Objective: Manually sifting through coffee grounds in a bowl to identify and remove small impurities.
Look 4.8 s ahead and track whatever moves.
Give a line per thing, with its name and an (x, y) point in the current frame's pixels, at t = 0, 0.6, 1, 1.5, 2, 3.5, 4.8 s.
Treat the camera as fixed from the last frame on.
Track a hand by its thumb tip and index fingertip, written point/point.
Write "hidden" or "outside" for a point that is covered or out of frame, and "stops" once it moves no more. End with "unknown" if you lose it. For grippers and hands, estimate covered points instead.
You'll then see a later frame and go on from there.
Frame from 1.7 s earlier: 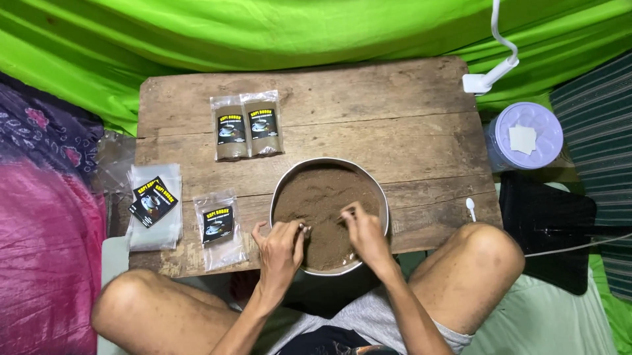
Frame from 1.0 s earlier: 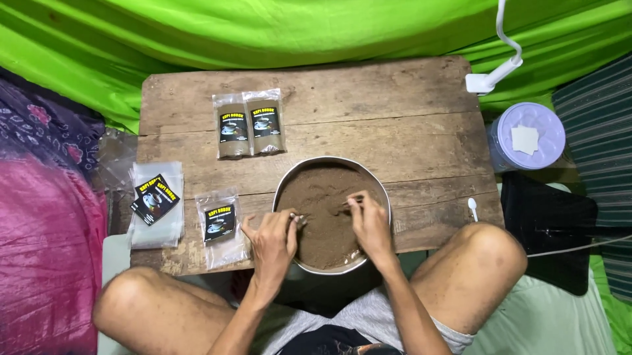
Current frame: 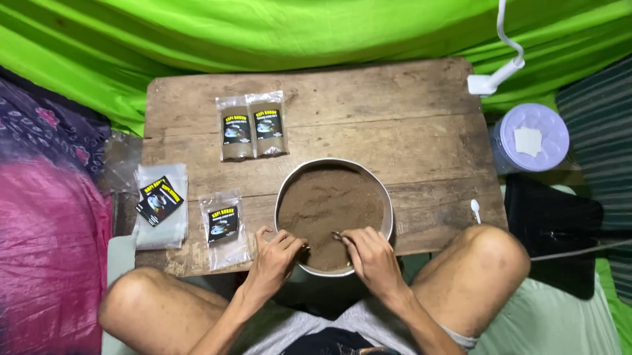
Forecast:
small metal spoon: (305, 248) (300, 240) (305, 243) (307, 252) (303, 241) (307, 233) (302, 228)
small metal spoon: (338, 237) (321, 259) (323, 257) (344, 235) (328, 230) (347, 225) (345, 217)
left hand: (297, 253)/(303, 242) (298, 247)/(304, 234) (303, 252)/(307, 237) (303, 258)/(308, 248) (299, 246)/(304, 239) (303, 236)/(303, 232) (300, 231)/(303, 227)
right hand: (347, 242)/(344, 234) (341, 262)/(328, 259) (334, 258)/(331, 252) (355, 236)/(352, 231) (339, 234)/(335, 231) (355, 228)/(351, 226) (352, 221)/(348, 215)

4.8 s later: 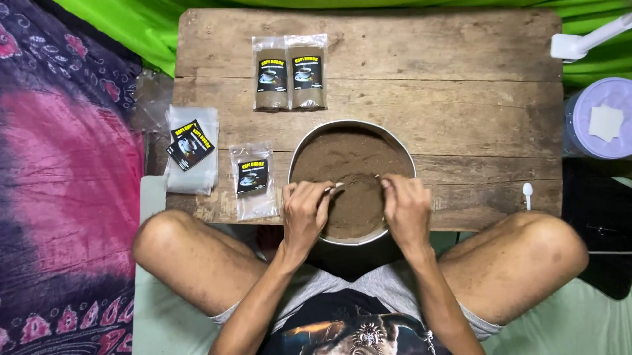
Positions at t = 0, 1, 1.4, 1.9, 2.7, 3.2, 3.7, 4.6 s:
small metal spoon: (334, 188) (323, 192) (312, 185) (307, 182) (331, 184) (356, 178) (344, 183) (345, 197)
small metal spoon: (379, 180) (343, 211) (351, 193) (333, 166) (351, 185) (379, 182) (389, 178) (384, 178)
left hand: (332, 192)/(336, 187) (319, 199)/(323, 192) (308, 189)/(312, 185) (304, 191)/(311, 186) (326, 187)/(330, 180) (354, 183)/(357, 177) (340, 190)/(343, 186) (346, 200)/(349, 195)
right hand: (386, 186)/(383, 179) (354, 225)/(347, 216) (362, 199)/(358, 193) (344, 172)/(340, 166) (364, 197)/(358, 192) (384, 191)/(383, 188) (398, 188)/(395, 183) (393, 185)/(390, 181)

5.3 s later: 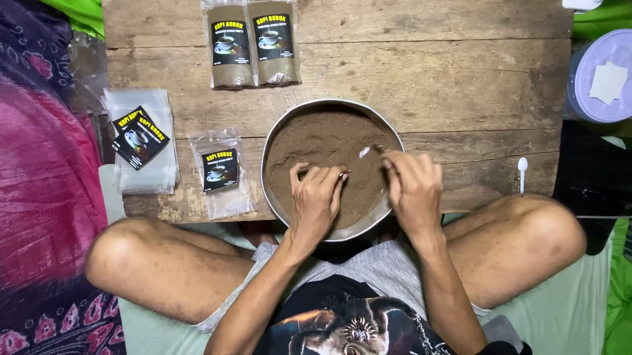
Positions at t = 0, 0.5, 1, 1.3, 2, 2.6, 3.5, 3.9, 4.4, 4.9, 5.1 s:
small metal spoon: (343, 176) (319, 179) (335, 185) (323, 178) (313, 184) (308, 186) (301, 194) (324, 165) (314, 207) (325, 190) (306, 170)
small metal spoon: (377, 151) (378, 181) (385, 175) (381, 172) (368, 173) (350, 175) (389, 174) (360, 173) (358, 178) (345, 194) (388, 153)
left hand: (342, 178)/(346, 173) (317, 186)/(321, 178) (336, 188)/(337, 182) (320, 184)/(322, 180) (309, 191)/(313, 186) (307, 188)/(308, 182) (301, 197)/(298, 195) (322, 172)/(320, 170) (314, 212)/(313, 212) (319, 194)/(319, 194) (301, 173)/(303, 173)
right hand: (388, 163)/(385, 159) (383, 189)/(385, 189) (390, 185)/(386, 177) (385, 185)/(381, 179) (367, 181)/(363, 178) (363, 178)/(357, 174) (393, 181)/(391, 177) (359, 173)/(358, 168) (360, 184)/(352, 177) (358, 196)/(354, 193) (392, 158)/(387, 152)

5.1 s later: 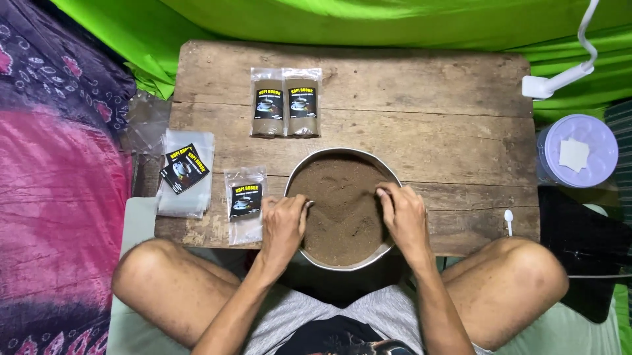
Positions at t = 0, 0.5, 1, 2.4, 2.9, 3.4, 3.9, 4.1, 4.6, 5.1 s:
small metal spoon: (309, 203) (309, 226) (320, 185) (312, 215) (313, 218) (318, 222) (307, 202) (308, 198) (303, 184) (296, 189)
small metal spoon: (379, 190) (364, 230) (348, 187) (333, 258) (350, 249) (335, 241) (350, 207) (346, 197) (330, 206) (355, 180)
left hand: (304, 205)/(306, 207) (307, 225)/(302, 233) (318, 188)/(320, 191) (308, 221)/(311, 216) (305, 226)/(308, 220) (314, 231)/(315, 227) (307, 206)/(309, 204) (305, 205)/(310, 200) (299, 196)/(304, 188) (294, 205)/(300, 195)
right hand: (383, 195)/(379, 190) (369, 231)/(367, 229) (353, 186)/(349, 185) (340, 259)/(339, 259) (359, 254)/(357, 250) (351, 238)/(351, 237) (362, 207)/(360, 206) (353, 208)/(350, 204) (341, 217)/(335, 212) (364, 195)/(358, 188)

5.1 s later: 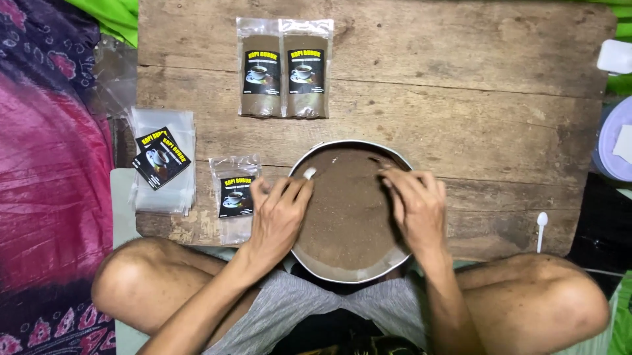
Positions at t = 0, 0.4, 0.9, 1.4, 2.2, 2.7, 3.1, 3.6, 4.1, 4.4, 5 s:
small metal spoon: (308, 175) (323, 226) (329, 218) (337, 214) (352, 222) (325, 219) (316, 222) (310, 211) (341, 209) (353, 192) (349, 211)
small metal spoon: (380, 165) (367, 224) (362, 223) (371, 215) (379, 214) (359, 211) (334, 229) (337, 213) (385, 206) (377, 186) (387, 205)
left hand: (306, 194)/(313, 182) (321, 232)/(320, 227) (321, 224)/(323, 226) (327, 221)/(326, 223) (338, 228)/(343, 224) (312, 223)/(321, 221) (303, 220)/(311, 223) (298, 212)/(304, 214) (337, 222)/(339, 218) (352, 196)/(354, 192) (345, 225)/(348, 218)
right hand: (389, 184)/(382, 174) (372, 228)/(369, 220) (384, 234)/(379, 232) (390, 226)/(386, 223) (393, 220)/(393, 219) (376, 220)/(371, 217) (347, 231)/(343, 230) (353, 215)/(353, 214) (397, 219)/(392, 213) (384, 199)/(381, 193) (394, 219)/(391, 213)

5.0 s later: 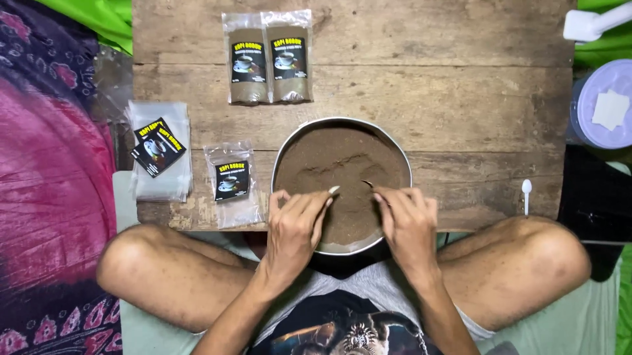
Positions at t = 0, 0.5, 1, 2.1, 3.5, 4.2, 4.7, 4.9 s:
small metal spoon: (332, 191) (340, 189) (338, 204) (337, 202) (334, 211) (354, 229) (340, 194) (335, 210)
small metal spoon: (369, 185) (361, 192) (380, 207) (370, 189) (367, 219) (375, 220) (380, 193) (360, 219)
left hand: (329, 205)/(332, 198) (338, 196)/(340, 190) (338, 207)/(338, 204) (329, 209)/(334, 204) (334, 218)/(333, 219) (349, 226)/(347, 229) (334, 198)/(331, 201) (330, 214)/(325, 219)
right hand: (377, 198)/(374, 192) (373, 200)/(369, 195) (396, 206)/(395, 201) (384, 200)/(378, 194) (375, 228)/(372, 225) (383, 222)/(380, 223) (387, 195)/(386, 194) (368, 219)/(369, 221)

